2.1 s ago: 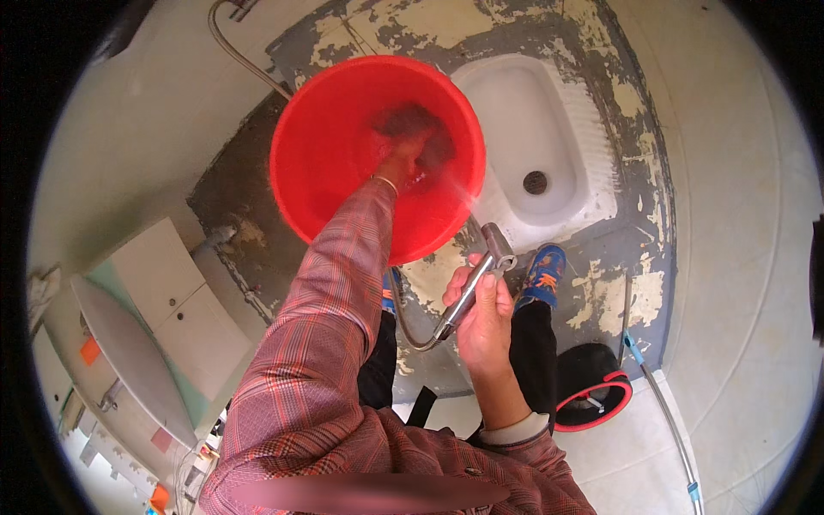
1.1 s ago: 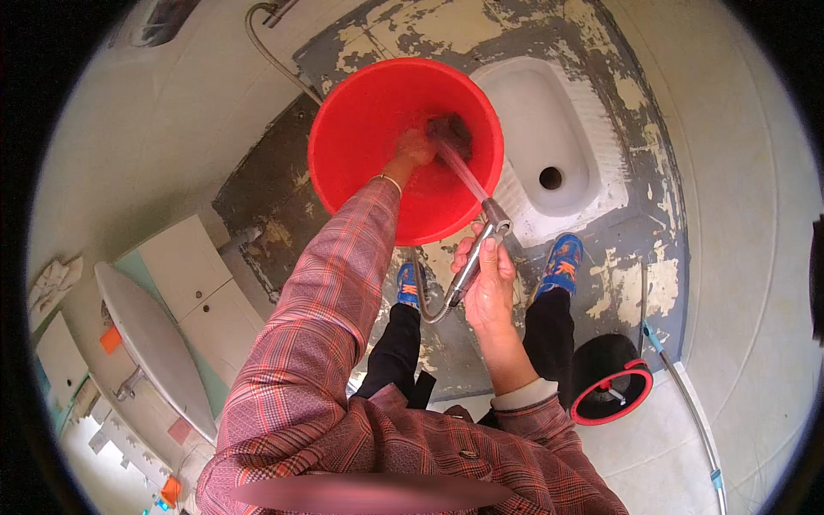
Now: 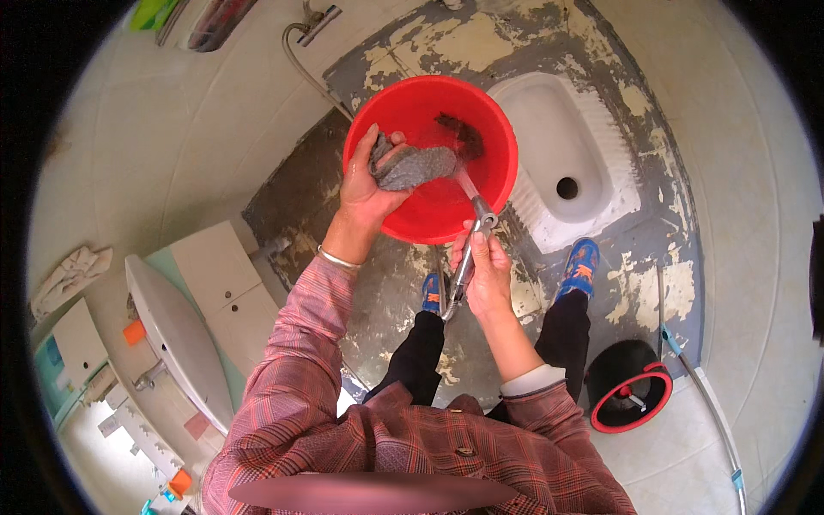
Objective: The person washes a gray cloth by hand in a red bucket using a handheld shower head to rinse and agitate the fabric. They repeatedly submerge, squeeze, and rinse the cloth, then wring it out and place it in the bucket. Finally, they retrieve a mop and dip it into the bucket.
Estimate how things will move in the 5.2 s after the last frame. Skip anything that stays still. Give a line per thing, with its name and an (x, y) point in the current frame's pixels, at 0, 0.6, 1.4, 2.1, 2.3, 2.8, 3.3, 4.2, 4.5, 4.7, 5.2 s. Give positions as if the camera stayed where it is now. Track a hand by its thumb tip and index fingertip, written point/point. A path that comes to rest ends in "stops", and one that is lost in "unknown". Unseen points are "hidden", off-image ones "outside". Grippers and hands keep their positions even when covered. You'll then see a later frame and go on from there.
gray cloth: (418, 164) (428, 157) (461, 152) stops
chrome handheld shower head with hose: (472, 247) (472, 255) (476, 262) (446, 283) (448, 288) (432, 255) (384, 253) (436, 266) (525, 268) (546, 241) (547, 214)
left hand: (373, 127)/(390, 137) (382, 156)/(393, 149) (444, 323)/(453, 314) (387, 378)/(400, 359) (379, 386)/(390, 369) (366, 363)/(373, 345) (342, 340)/(346, 338) (402, 333)/(409, 328) (487, 305)/(490, 295) (523, 273)/(523, 266) (524, 245)/(520, 229)
right hand: (478, 233)/(465, 225) (480, 236)/(467, 229) (486, 235)/(473, 225) (441, 273)/(430, 253) (440, 274)/(422, 257) (414, 238)/(408, 224) (351, 280)/(352, 262) (427, 344)/(439, 316) (513, 361)/(516, 344) (523, 335)/(521, 322) (510, 301)/(505, 291)

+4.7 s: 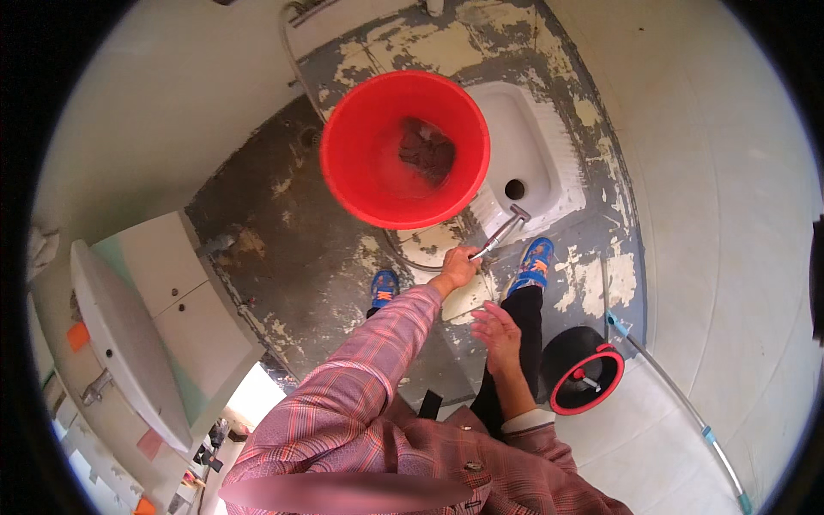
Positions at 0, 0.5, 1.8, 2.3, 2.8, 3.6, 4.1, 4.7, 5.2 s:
gray cloth: (426, 149) (426, 149) (389, 110) (414, 151) (424, 155) (417, 147) (429, 141) (405, 140) (429, 161)
chrome handheld shower head with hose: (501, 232) (499, 208) stops
left hand: (480, 261)/(479, 255) (478, 236)/(473, 222) (345, 126)/(346, 91) (378, 143)/(372, 127) (422, 172)/(415, 170) (353, 173)/(322, 147) (361, 188)/(337, 168) (370, 179)/(373, 182) (402, 140)/(416, 141)
right hand: (490, 315)/(486, 305) (476, 284)/(469, 275) (496, 245)/(486, 236) (496, 256)/(485, 249) (492, 259)/(482, 251) (446, 164)/(444, 145) (446, 167)/(446, 161) (422, 131)/(424, 124) (435, 138)/(432, 136)

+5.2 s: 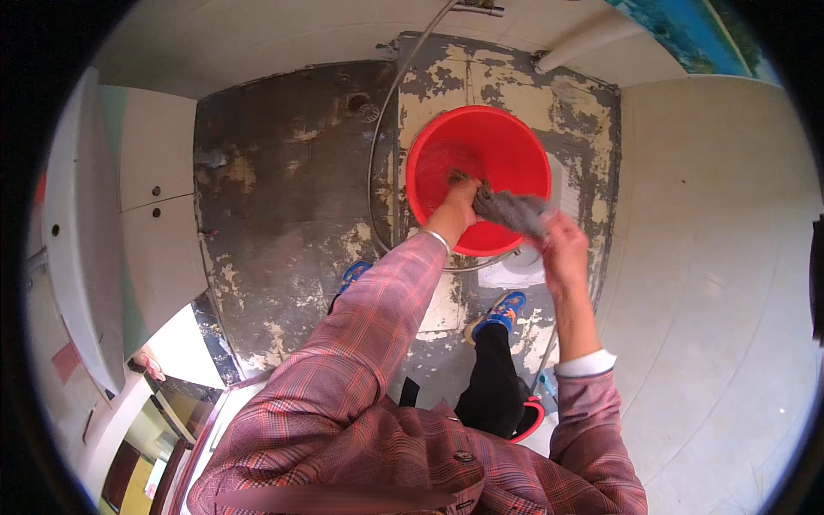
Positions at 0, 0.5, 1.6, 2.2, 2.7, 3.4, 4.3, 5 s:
gray cloth: (507, 209) (506, 199) (515, 202) (521, 184) (516, 193) (567, 195) (539, 233) (546, 245)
left hand: (481, 172)/(489, 179) (491, 176)/(512, 179) (508, 187)/(539, 200) (535, 205)/(527, 197) (520, 217)/(509, 201) (543, 185)/(542, 193) (577, 225)/(564, 218) (571, 227)/(574, 236)
right hand: (550, 211)/(541, 203) (545, 186)/(517, 169) (557, 169)/(528, 152) (512, 166)/(509, 158) (507, 177)/(506, 166) (567, 223)/(582, 210) (561, 177)/(552, 172) (615, 192)/(579, 159)

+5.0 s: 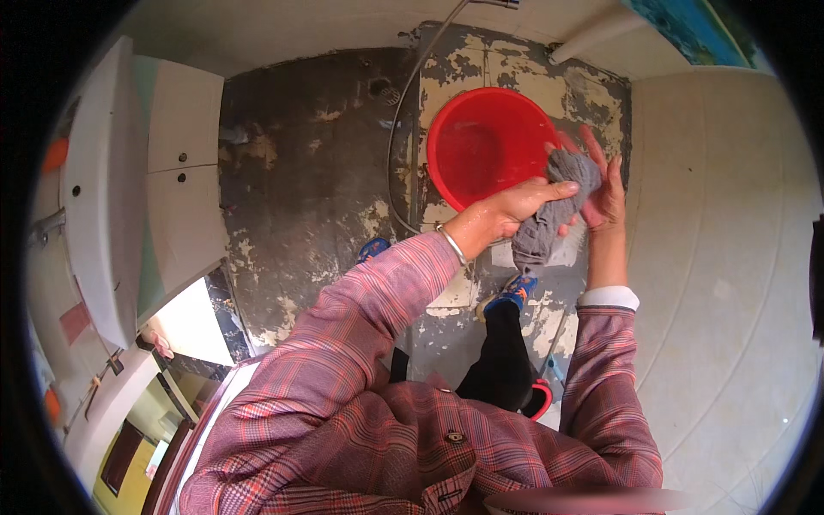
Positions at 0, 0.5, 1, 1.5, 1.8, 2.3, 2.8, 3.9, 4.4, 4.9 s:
red plastic bucket: (493, 153) (493, 153) (493, 153) (493, 153) (493, 153) (493, 153) (499, 162) (503, 145) (516, 134) (514, 148)
gray cloth: (554, 206) (541, 193) (539, 179) (531, 207) (531, 214) (471, 164) (464, 145) (609, 264) (578, 199) (468, 129)
left hand: (576, 185)/(579, 196) (569, 189)/(565, 183) (514, 178)/(526, 185) (514, 185)/(545, 186) (535, 189)/(556, 196) (483, 171)/(481, 164) (470, 146)/(473, 145) (594, 275)/(612, 252) (575, 231)/(581, 202) (478, 135)/(476, 124)
right hand: (614, 155)/(582, 128) (558, 138)/(550, 138) (568, 153)/(562, 150) (583, 193)/(569, 162) (555, 167)/(547, 153) (537, 170)/(543, 157) (511, 223)/(520, 220) (515, 225)/(514, 212) (523, 221)/(528, 212) (521, 207)/(545, 216)

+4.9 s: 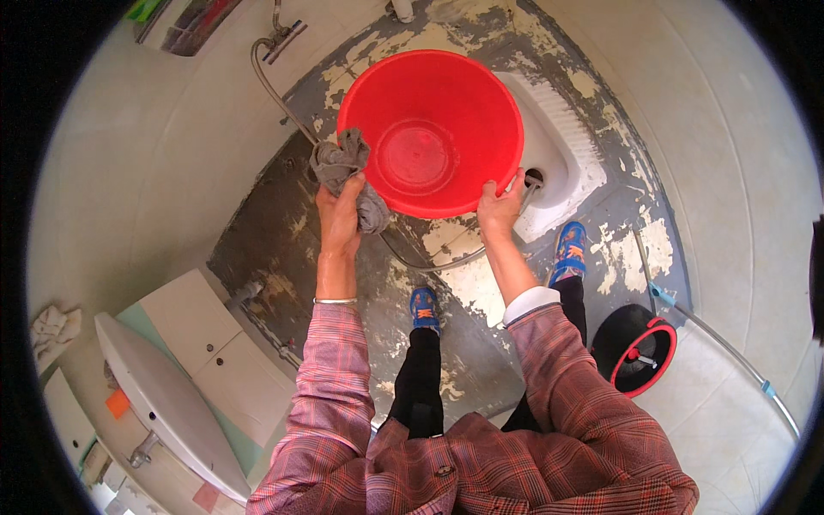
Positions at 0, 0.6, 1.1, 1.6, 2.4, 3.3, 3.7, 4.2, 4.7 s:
gray cloth: (348, 176) (412, 157) (412, 157) (439, 143) (154, 303) (165, 438) (165, 438) hidden hidden
chrome handheld shower head with hose: (529, 192) (529, 192) (529, 192) (527, 202) (570, 253) (380, 255) (384, 225) (387, 186) (385, 188)
left hand: (358, 174)/(354, 162) (405, 180)/(384, 165) (441, 155)/(436, 132) (441, 155)/(441, 133) (136, 339)/(116, 305) (299, 356)/(341, 331) (370, 231)/(398, 262) (393, 175)/(398, 200) (391, 178)/(392, 200)
right hand: (490, 181)/(524, 168) (483, 196)/(511, 184) (519, 242)/(529, 240) (504, 227)/(504, 229) (525, 273)/(518, 273) (357, 329)/(360, 341) (370, 329)/(380, 314) (470, 330)/(462, 320) (453, 297)/(448, 290)

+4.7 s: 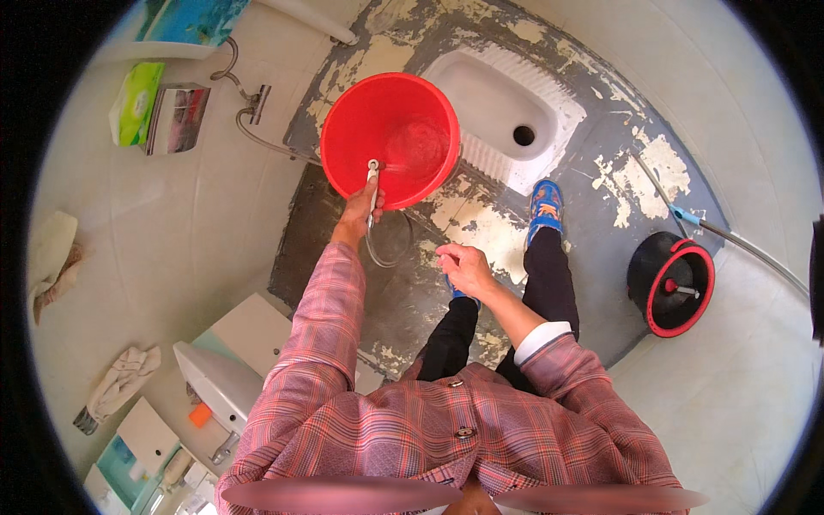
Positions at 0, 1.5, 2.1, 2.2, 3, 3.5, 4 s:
chrome handheld shower head with hose: (372, 187) (376, 182) (379, 168) (383, 142) (422, 153) stops
left hand: (373, 178)/(381, 194) (372, 176)/(380, 191) (380, 161)/(384, 181) (386, 139)/(387, 159) (429, 161)/(414, 160) stops
right hand: (443, 259)/(439, 254) (421, 247)/(413, 245) (427, 252)/(421, 250) (429, 253)/(422, 251) (439, 260)/(432, 257) (436, 264)/(428, 260) (434, 266)/(426, 263)

